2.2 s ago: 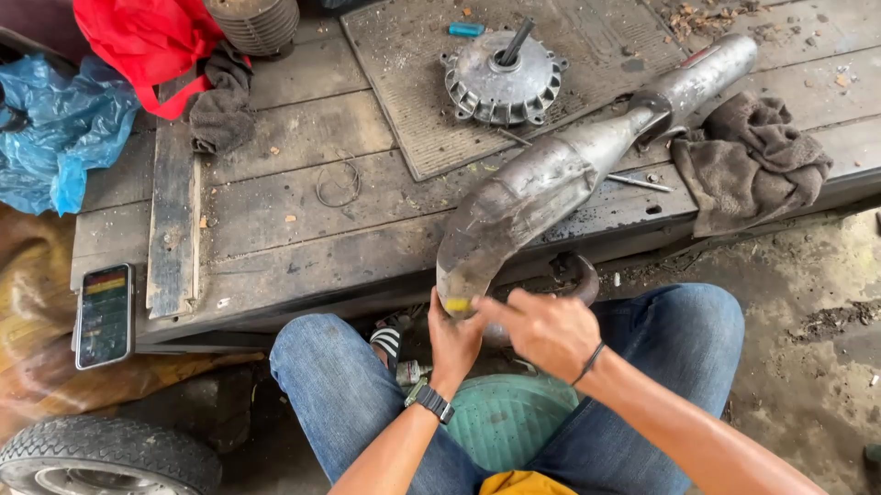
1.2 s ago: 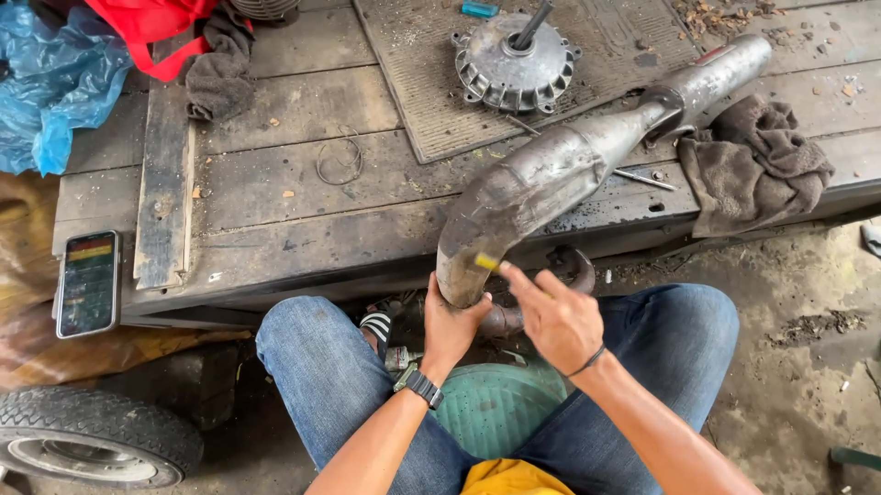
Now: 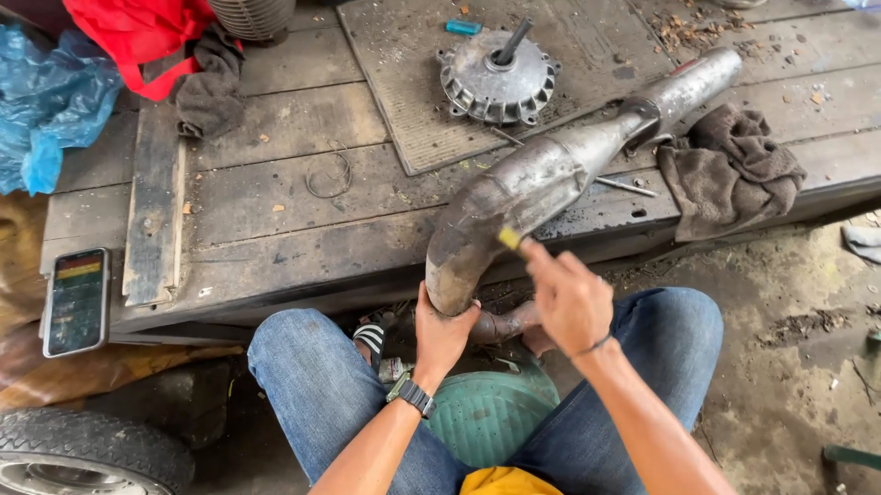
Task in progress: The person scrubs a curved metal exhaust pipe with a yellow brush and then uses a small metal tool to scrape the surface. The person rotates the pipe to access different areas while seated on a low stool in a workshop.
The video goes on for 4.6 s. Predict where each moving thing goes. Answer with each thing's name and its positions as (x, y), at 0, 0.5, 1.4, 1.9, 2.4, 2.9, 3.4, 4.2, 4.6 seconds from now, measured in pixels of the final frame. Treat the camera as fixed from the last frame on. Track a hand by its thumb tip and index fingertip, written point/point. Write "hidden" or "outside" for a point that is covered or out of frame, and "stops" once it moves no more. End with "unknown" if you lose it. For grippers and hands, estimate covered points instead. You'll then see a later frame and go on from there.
yellow brush: (523, 247) (483, 282) (515, 242) (526, 231) (516, 238) (523, 231) (542, 221) (549, 228) (518, 245)
right hand: (538, 271)/(523, 247) (502, 300)/(485, 285) (514, 250)/(512, 238) (494, 239)/(500, 235) (486, 249)/(494, 248) (491, 237)/(501, 236) (516, 224)/(524, 225) (515, 226)/(523, 227) (492, 244)/(501, 245)

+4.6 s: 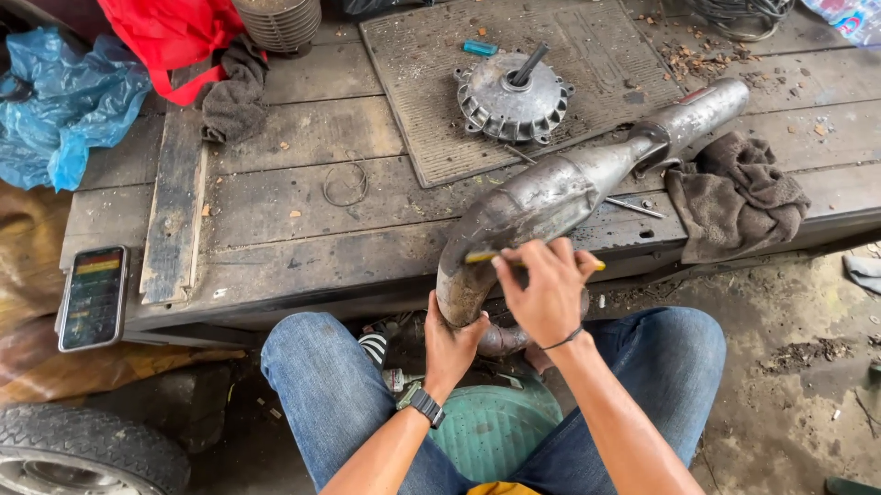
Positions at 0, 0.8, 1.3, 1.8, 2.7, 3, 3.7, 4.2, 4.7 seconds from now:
yellow brush: (526, 260) (510, 260) (542, 256) (555, 265) (528, 282) (525, 286) (542, 247) (547, 260) (542, 271)
right hand: (501, 258)/(510, 259) (478, 264)/(489, 263) (511, 252)/(524, 255) (526, 262)/(538, 262) (501, 283)/(512, 286) (494, 290)/(506, 288) (511, 254)/(524, 250) (513, 264)/(527, 262) (508, 274)/(522, 276)

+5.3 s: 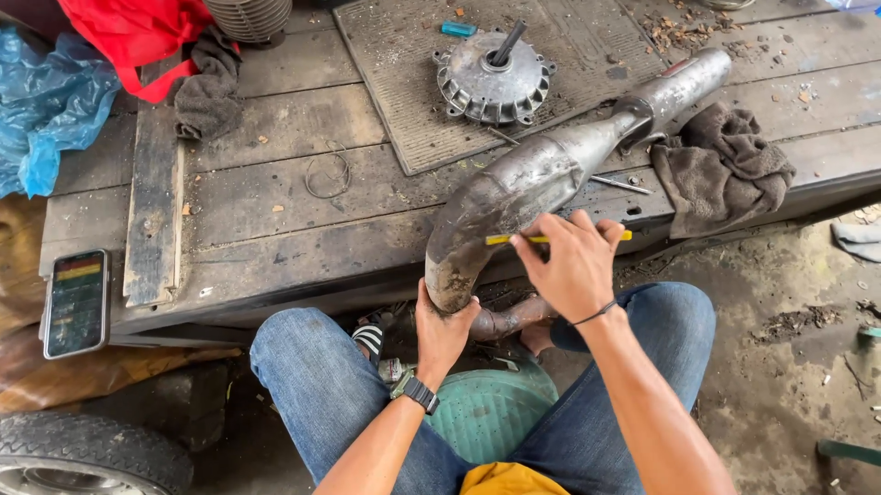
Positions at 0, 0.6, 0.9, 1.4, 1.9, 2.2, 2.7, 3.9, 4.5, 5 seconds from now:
yellow brush: (548, 239) (518, 261) (520, 256) (510, 261) (503, 265) (525, 251) (539, 252) (503, 242) (520, 227) (509, 242)
right hand: (519, 242)/(530, 239) (492, 267)/(504, 264) (493, 265)/(506, 264) (485, 273)/(500, 267) (478, 278)/(490, 274) (493, 254)/(505, 256) (507, 249)/(523, 251) (472, 253)/(486, 247) (487, 241)/(502, 236) (476, 250)/(489, 248)

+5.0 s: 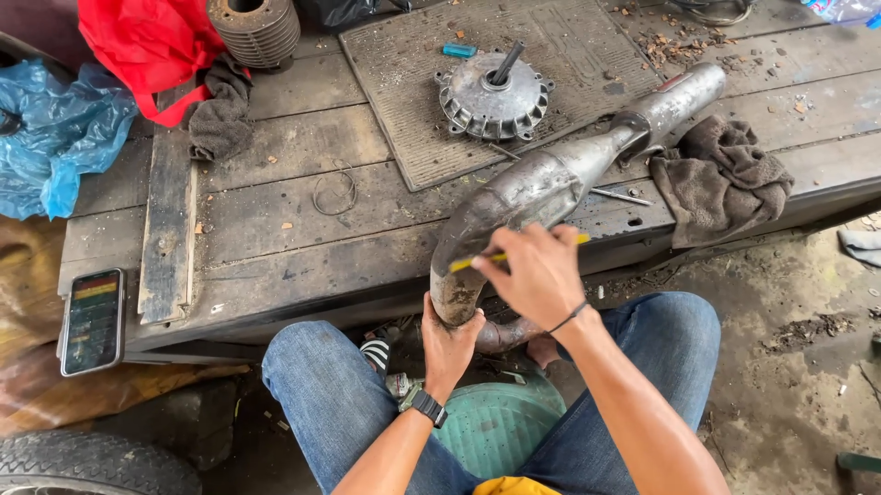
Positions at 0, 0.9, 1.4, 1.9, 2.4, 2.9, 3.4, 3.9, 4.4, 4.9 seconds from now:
yellow brush: (511, 254) (539, 244) (544, 247) (532, 249) (513, 253) (521, 256) (516, 258) (514, 269) (505, 276) (496, 281)
right hand: (479, 263)/(492, 261) (505, 238)/(520, 241) (514, 241)/(530, 245) (498, 241)/(513, 246) (481, 252)/(495, 252) (491, 251)/(503, 253) (483, 253)/(498, 257) (481, 265)/(496, 267) (469, 273)/(486, 272) (466, 281)/(479, 280)

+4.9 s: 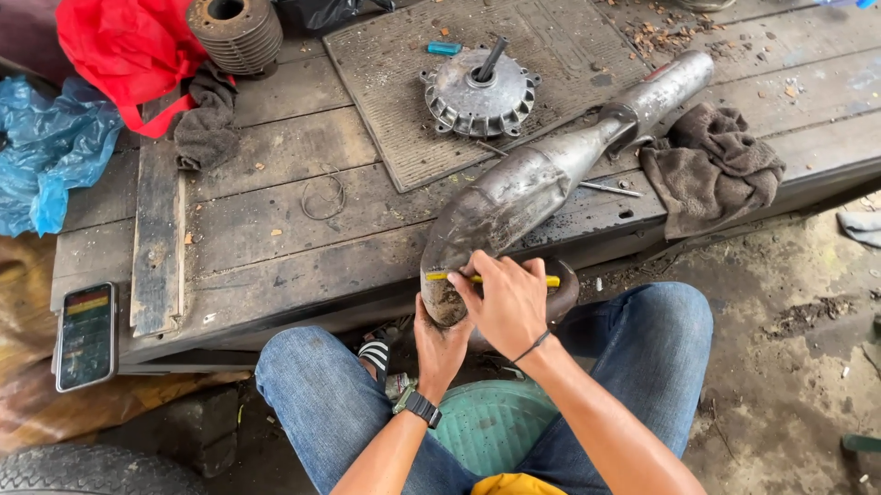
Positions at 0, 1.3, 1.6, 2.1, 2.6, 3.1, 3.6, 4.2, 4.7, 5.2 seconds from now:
yellow brush: (486, 279) (512, 256) (541, 248) (528, 256) (547, 221) (540, 237) (500, 222) (474, 272) (481, 270) (494, 279)
left hand: (476, 305)/(454, 284) (471, 308)/(453, 288) (472, 311)/(451, 287) (473, 311)/(453, 287) (478, 308)/(452, 285) (474, 313)/(441, 284) (465, 308)/(454, 275) (467, 301)/(458, 267) (468, 303)/(458, 269) (484, 318)/(467, 283)
right hand: (455, 280)/(469, 279) (481, 249)/(496, 254) (514, 235)/(532, 240) (527, 271)/(528, 262) (548, 236)/(546, 224) (549, 257)/(544, 232) (515, 249)/(509, 217) (491, 294)/(479, 267) (505, 297)/(490, 266) (512, 302)/(500, 283)

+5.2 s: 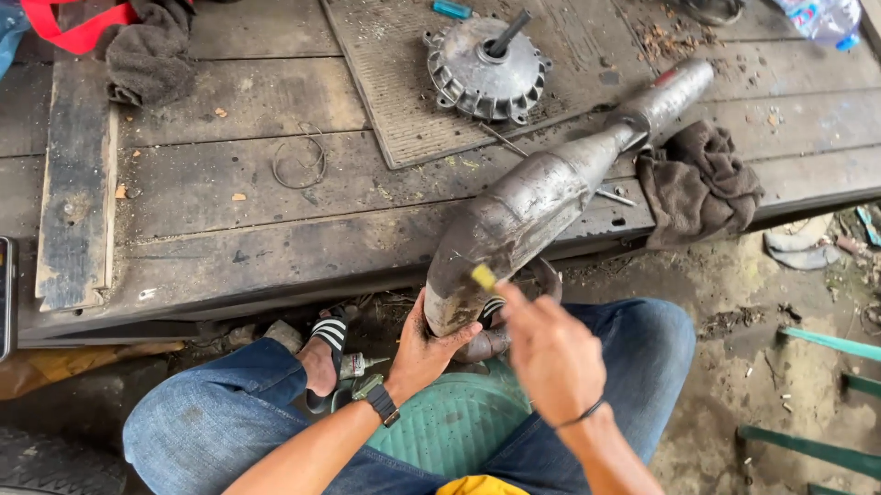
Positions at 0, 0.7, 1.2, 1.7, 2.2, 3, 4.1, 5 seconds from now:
yellow brush: (496, 286) (481, 299) (529, 285) (521, 284) (527, 277) (520, 279) (541, 276) (578, 284)
right hand: (513, 314)/(501, 291) (514, 346)/(481, 298) (518, 293)/(525, 283) (491, 293)/(505, 295) (484, 291)/(503, 293) (487, 289)/(498, 285) (509, 271)/(518, 275) (550, 272)/(555, 285)

